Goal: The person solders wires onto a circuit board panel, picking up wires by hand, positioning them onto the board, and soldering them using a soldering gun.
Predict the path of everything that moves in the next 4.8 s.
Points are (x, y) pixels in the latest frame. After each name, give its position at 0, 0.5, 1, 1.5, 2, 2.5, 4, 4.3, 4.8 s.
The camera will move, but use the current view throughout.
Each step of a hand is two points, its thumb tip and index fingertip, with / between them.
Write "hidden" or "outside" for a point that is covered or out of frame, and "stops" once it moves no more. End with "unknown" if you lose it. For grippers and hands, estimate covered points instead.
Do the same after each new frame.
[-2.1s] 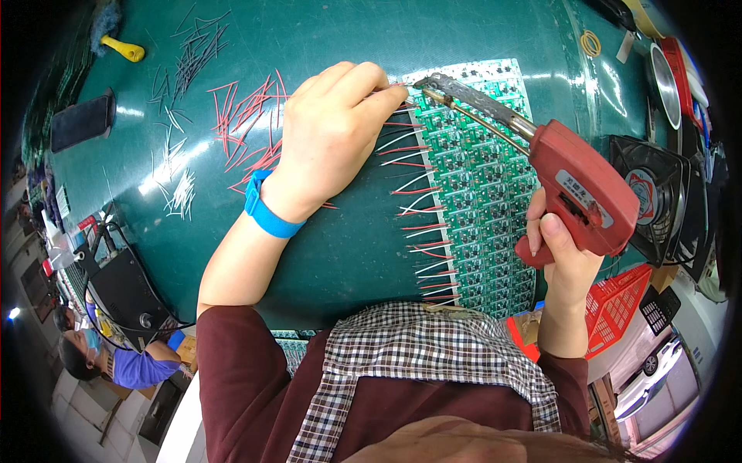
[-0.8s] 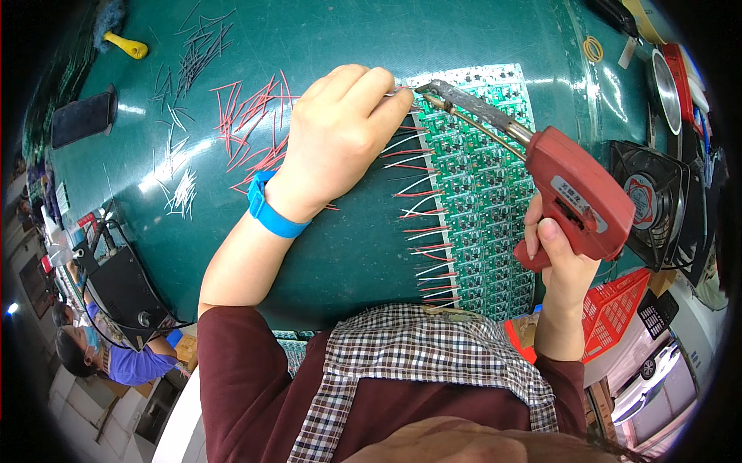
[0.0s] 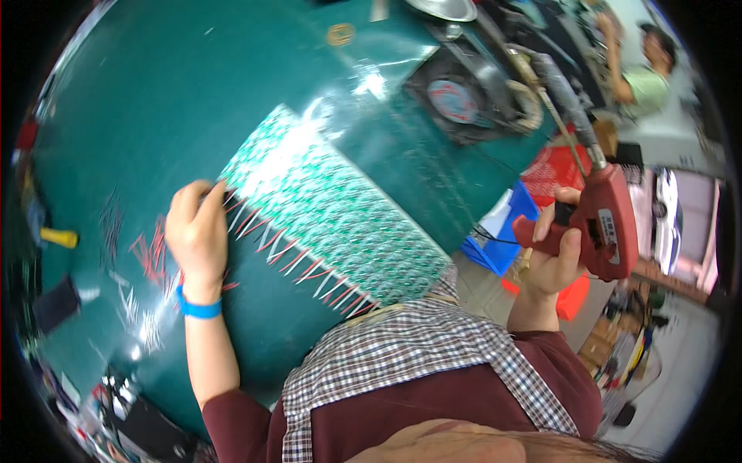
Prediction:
red soldering gun: (603, 220) (680, 106) (578, 26) (398, 55) (369, 55) (363, 56) (382, 70) stops
bunch of short wires, mostly red: (153, 255) (153, 255) (153, 255) (153, 255) (153, 255) (153, 255) (178, 190) (192, 177) (161, 188)
left hand: (216, 201)/(220, 185) (198, 170)/(199, 160) (168, 282)/(166, 279) (161, 275)/(157, 268) (126, 199)/(112, 193) (136, 163)/(134, 147) (191, 195)/(186, 188) (189, 194)/(189, 194) (172, 192)/(174, 183)
right hand: (576, 232)/(577, 185) (667, 125)/(666, 102) (576, 28)/outside (396, 83)/(381, 60) (366, 77)/(355, 59) (361, 80)/(350, 61) (379, 95)/(367, 73) stops

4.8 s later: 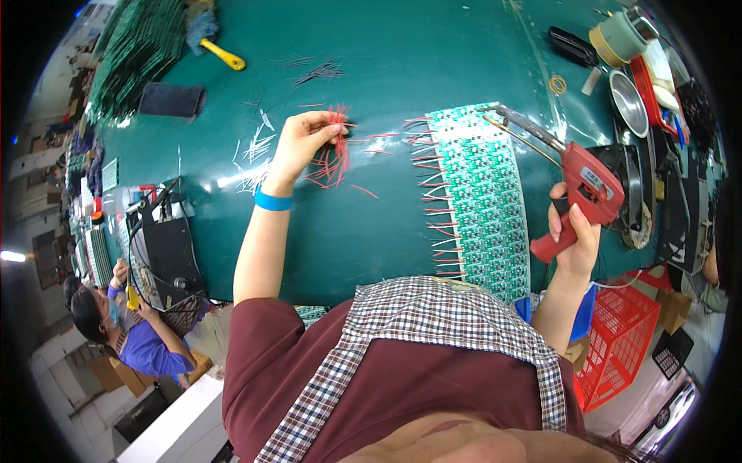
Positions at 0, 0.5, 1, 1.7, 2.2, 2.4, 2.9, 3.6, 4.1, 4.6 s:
red soldering gun: (591, 183) (591, 182) (590, 181) (589, 180) (588, 179) (589, 180) (590, 183) (590, 182) (596, 178) (520, 159)
bunch of short wires, mostly red: (339, 125) (350, 123) (353, 114) (354, 103) (352, 106) (349, 101) (360, 96) (362, 91) (367, 116) (468, 206)
left hand: (339, 129)/(345, 121) (352, 123)/(357, 119) (352, 116)/(352, 104) (350, 112)/(351, 106) (352, 105)/(355, 99) (347, 100)/(354, 95) (359, 103)/(360, 101) (355, 100)/(360, 93) (372, 123)/(381, 124) (475, 215)/(478, 216)

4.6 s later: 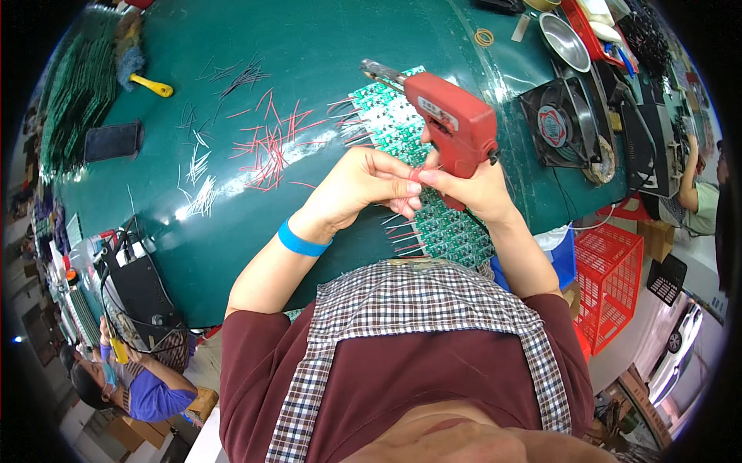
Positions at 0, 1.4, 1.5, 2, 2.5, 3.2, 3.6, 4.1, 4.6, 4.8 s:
red soldering gun: (452, 116) (435, 173) (438, 178) (484, 143) (518, 114) (513, 141) (527, 139) (530, 144) (527, 155) (529, 156)
bunch of short wires, mostly red: (415, 177) hidden hidden (410, 135) (380, 97) (380, 100) (383, 104) (382, 103) (393, 113) (391, 113)
left hand: (416, 183)/(421, 184) (435, 185)/(441, 163) (438, 187)/(446, 170) (399, 142)/(409, 139) (361, 106)/(374, 96) (364, 121)/(376, 105) (364, 127)/(376, 106) (368, 115)/(381, 96) (375, 135)/(387, 117) (374, 134)/(387, 115)
right hand: (424, 174)/(432, 126) (430, 202)/(433, 125) (435, 204)/(434, 125) (477, 161)/(478, 104) (499, 142)/(494, 110) (489, 174)/(485, 152) (500, 170)/(494, 137) (509, 174)/(500, 141) (503, 185)/(497, 164) (506, 186)/(499, 170)

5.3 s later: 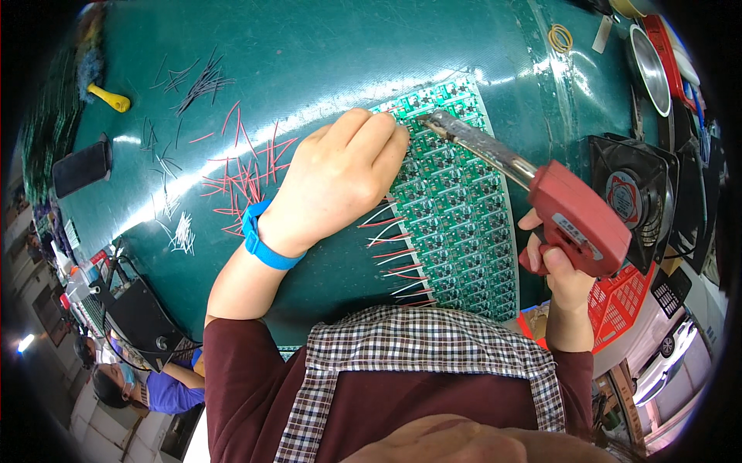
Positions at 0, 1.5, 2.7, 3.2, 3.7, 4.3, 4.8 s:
red soldering gun: (577, 216) (572, 234) (572, 247) (578, 254) (570, 250) (572, 251) (603, 274)
bunch of short wires, mostly red: (405, 128) (417, 147) (403, 166) (403, 165) (403, 163) (404, 160) (410, 155)
left hand: (379, 158)/(400, 134) (385, 170)/(413, 151) (394, 182)/(421, 166) (395, 180)/(422, 165) unknown
right hand: (541, 253)/(536, 205) (537, 270)/(531, 232) (542, 280)/(537, 242) (546, 292)/(544, 236) (541, 285)/(539, 237) (541, 286)/(540, 247) (563, 302)/(566, 246)

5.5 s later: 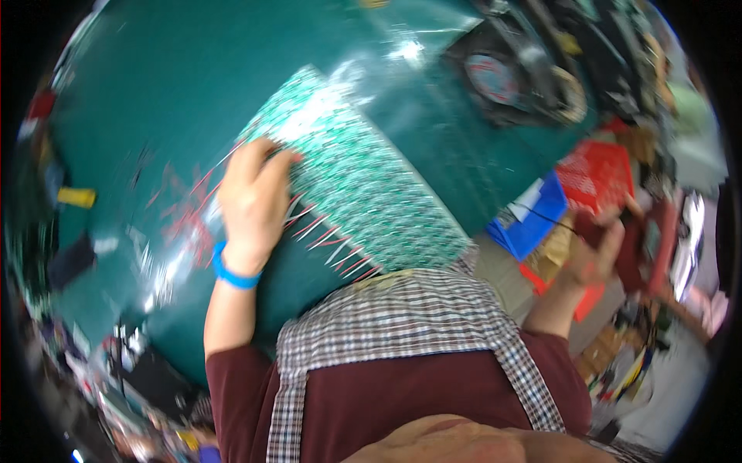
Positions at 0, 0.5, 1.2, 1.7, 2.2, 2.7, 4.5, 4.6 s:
red soldering gun: (649, 247) (487, 173) (485, 179) (487, 181) (481, 180) (503, 184) (517, 209) (514, 209)
bunch of short wires, mostly red: (278, 150) (303, 175) (320, 173) (315, 169) (307, 173) (311, 170) (322, 182) (334, 189)
left hand: (281, 172)/(291, 156) (303, 192)/(314, 171) (309, 192)/(309, 175) (301, 190)/(315, 171) (303, 193)/(315, 173) (311, 194)/(312, 175) (318, 202)/(330, 180) (319, 202)/(332, 181)
right hand: (605, 220)/(608, 205) (462, 223)/(452, 180) (460, 223)/(454, 189) (458, 224)/(449, 168) (457, 224)/(454, 197) (468, 237)/(459, 180) (485, 250)/(479, 198) (484, 252)/(477, 200)

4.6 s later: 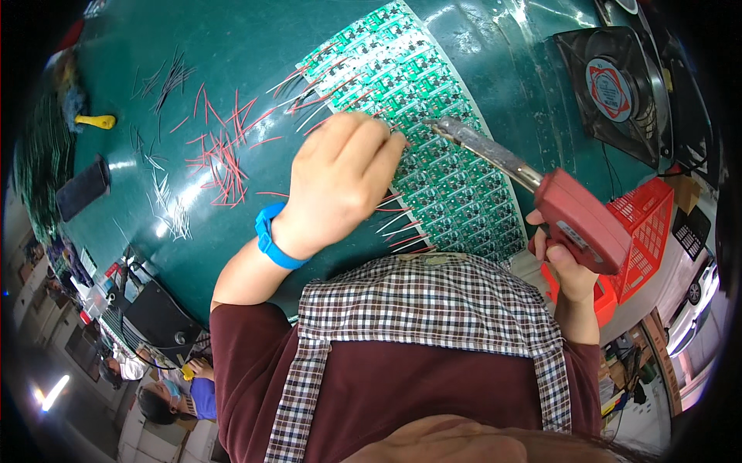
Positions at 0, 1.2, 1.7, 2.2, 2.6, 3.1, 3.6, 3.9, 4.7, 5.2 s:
red soldering gun: (582, 218) (589, 240) (559, 213) (556, 220) (554, 229) (568, 248) (551, 251) (542, 255) (544, 237) (535, 248)
bunch of short wires, mostly red: (403, 142) (399, 133) (394, 134) (390, 139) (393, 146) (386, 150) (407, 168) (410, 167) (404, 156) (412, 164)
left hand: (383, 154)/(404, 133) (379, 149)/(400, 134) (377, 151)/(393, 135) (382, 166)/(397, 144) (385, 169)/(400, 150) (385, 167)/(400, 150) (393, 193)/(409, 172) (394, 192)/(410, 171) (388, 176)/(407, 156) (393, 185)/(415, 162)
right hand: (543, 252)/(547, 196) (543, 263)/(557, 216) (520, 239)/(523, 205) (518, 249)/(527, 205) (521, 251)/(528, 205) (529, 272)/(538, 221) (510, 275)/(527, 218) (503, 275)/(523, 224) (506, 262)/(520, 208) (507, 266)/(510, 238)

